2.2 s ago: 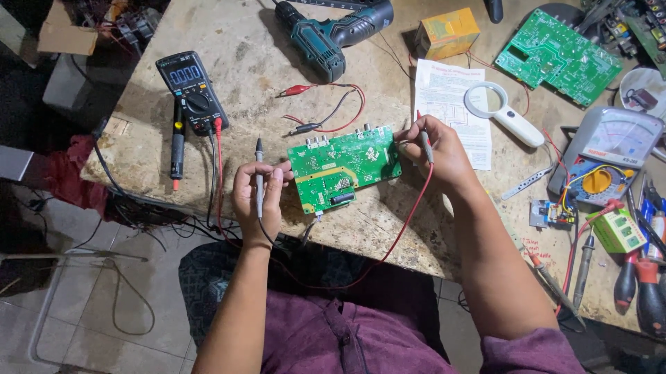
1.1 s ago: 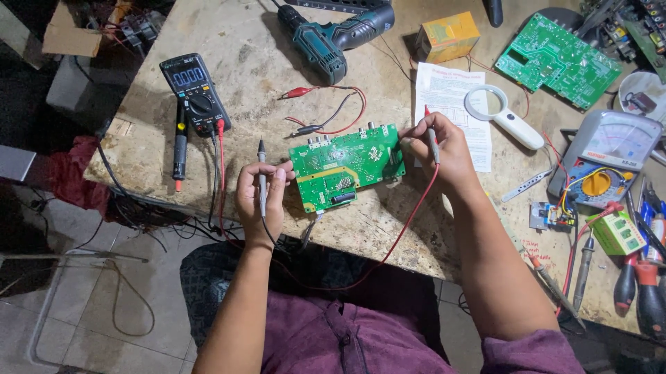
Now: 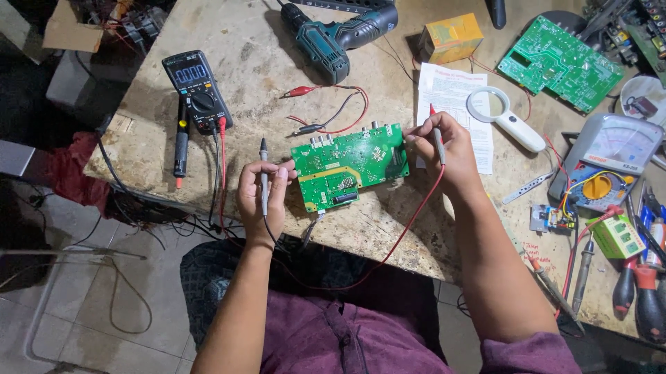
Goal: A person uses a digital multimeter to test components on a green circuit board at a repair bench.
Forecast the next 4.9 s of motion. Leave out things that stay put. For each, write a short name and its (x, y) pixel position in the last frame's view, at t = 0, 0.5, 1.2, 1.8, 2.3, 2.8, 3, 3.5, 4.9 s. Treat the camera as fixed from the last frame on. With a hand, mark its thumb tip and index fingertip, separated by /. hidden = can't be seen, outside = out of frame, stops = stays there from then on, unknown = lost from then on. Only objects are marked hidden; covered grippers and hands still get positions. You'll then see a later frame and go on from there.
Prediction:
left hand: (285, 170)/(277, 171) (284, 169)/(278, 171) (283, 170)/(276, 171) (283, 174)/(275, 175) (283, 174)/(274, 176) (297, 178)/(279, 174) (298, 178)/(280, 173) (299, 176)/(280, 172) (297, 173)/(279, 169)

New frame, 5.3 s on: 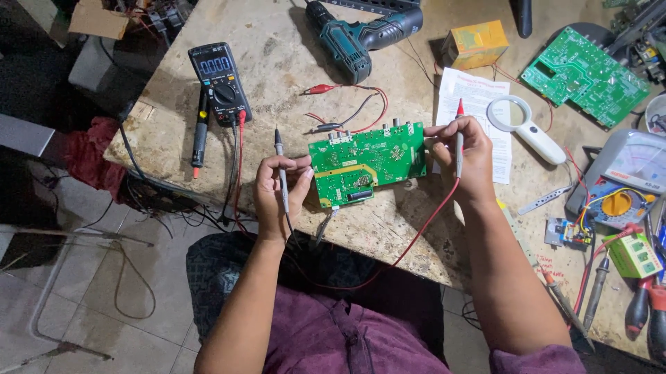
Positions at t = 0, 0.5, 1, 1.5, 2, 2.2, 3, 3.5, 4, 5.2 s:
green circuit board with yellow stripe: (367, 163) (370, 171) (371, 173) (371, 176) (374, 176) (369, 176) stops
gray multimeter probe with black tip: (282, 171) (296, 171) (294, 177) stops
gray multimeter probe with red tip: (460, 139) (440, 152) (444, 152) (446, 147) (457, 148) (456, 148) (454, 147) (452, 148) stops
left hand: (313, 171)/(295, 165) (317, 169)/(309, 166) (313, 173)/(307, 171) stops
right hand: (430, 142)/(446, 134) (422, 156)/(426, 147) (424, 152)/(432, 145) (420, 149)/(432, 144) (435, 128)/(432, 139) (439, 127)/(429, 138) (435, 131)/(429, 143) (432, 133)/(429, 145) (430, 134)/(430, 146) (428, 134)/(423, 144)

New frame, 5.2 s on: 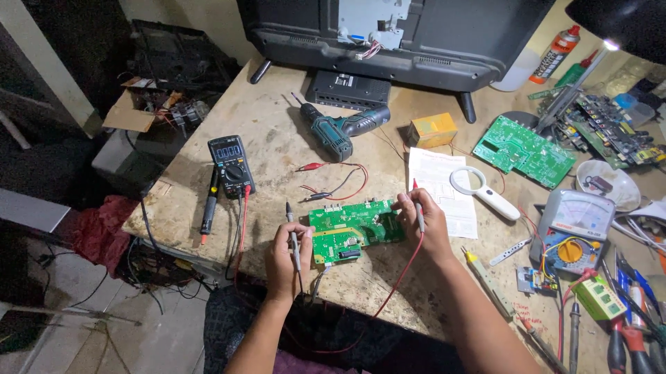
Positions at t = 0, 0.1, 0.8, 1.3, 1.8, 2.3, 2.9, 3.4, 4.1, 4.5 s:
gray multimeter probe with black tip: (292, 237) (293, 237) (290, 235) (281, 237) stops
gray multimeter probe with red tip: (418, 208) (418, 207) (420, 210) (430, 202) stops
left hand: (308, 232)/(305, 231) (309, 232)/(306, 231) (303, 228)/(300, 228) (300, 231)/(292, 230) stops
right hand: (400, 196)/(398, 204) (400, 196)/(398, 203) (402, 215)/(408, 208) (403, 209)/(418, 200) stops

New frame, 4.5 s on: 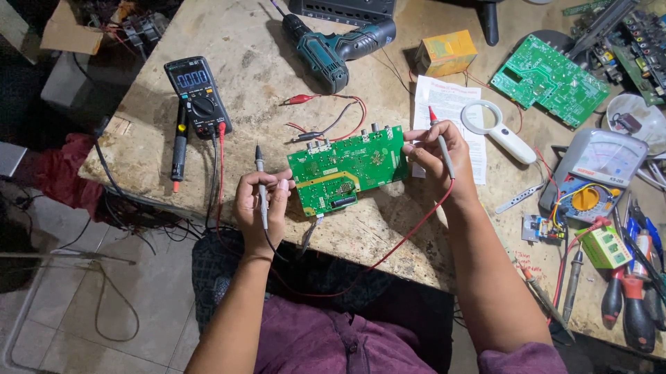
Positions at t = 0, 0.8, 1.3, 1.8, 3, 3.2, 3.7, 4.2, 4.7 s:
gray multimeter probe with red tip: (441, 142) (433, 148) (433, 147) (424, 153) (424, 153) (433, 146) stops
left hand: (286, 181)/(276, 181) (289, 177)/(281, 178) (291, 176)/(282, 177) (291, 176)/(284, 175) (294, 179)/(285, 177) (289, 184)/(277, 180) stops
right hand: (405, 148)/(426, 139) (402, 155)/(418, 144) (403, 153)/(416, 142) (399, 155)/(407, 149) (401, 166)/(409, 153) (407, 158)/(420, 146) stops

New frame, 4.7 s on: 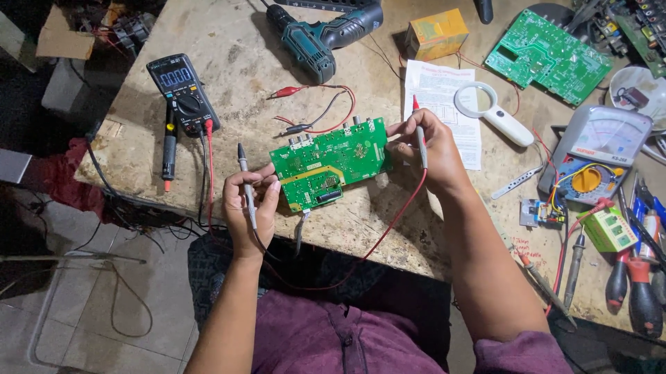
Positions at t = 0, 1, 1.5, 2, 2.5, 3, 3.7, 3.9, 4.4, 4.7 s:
right hand: (391, 146)/(404, 132) (390, 147)/(404, 132) (390, 147)/(404, 133) (386, 147)/(399, 133) (385, 145)/(397, 134) stops

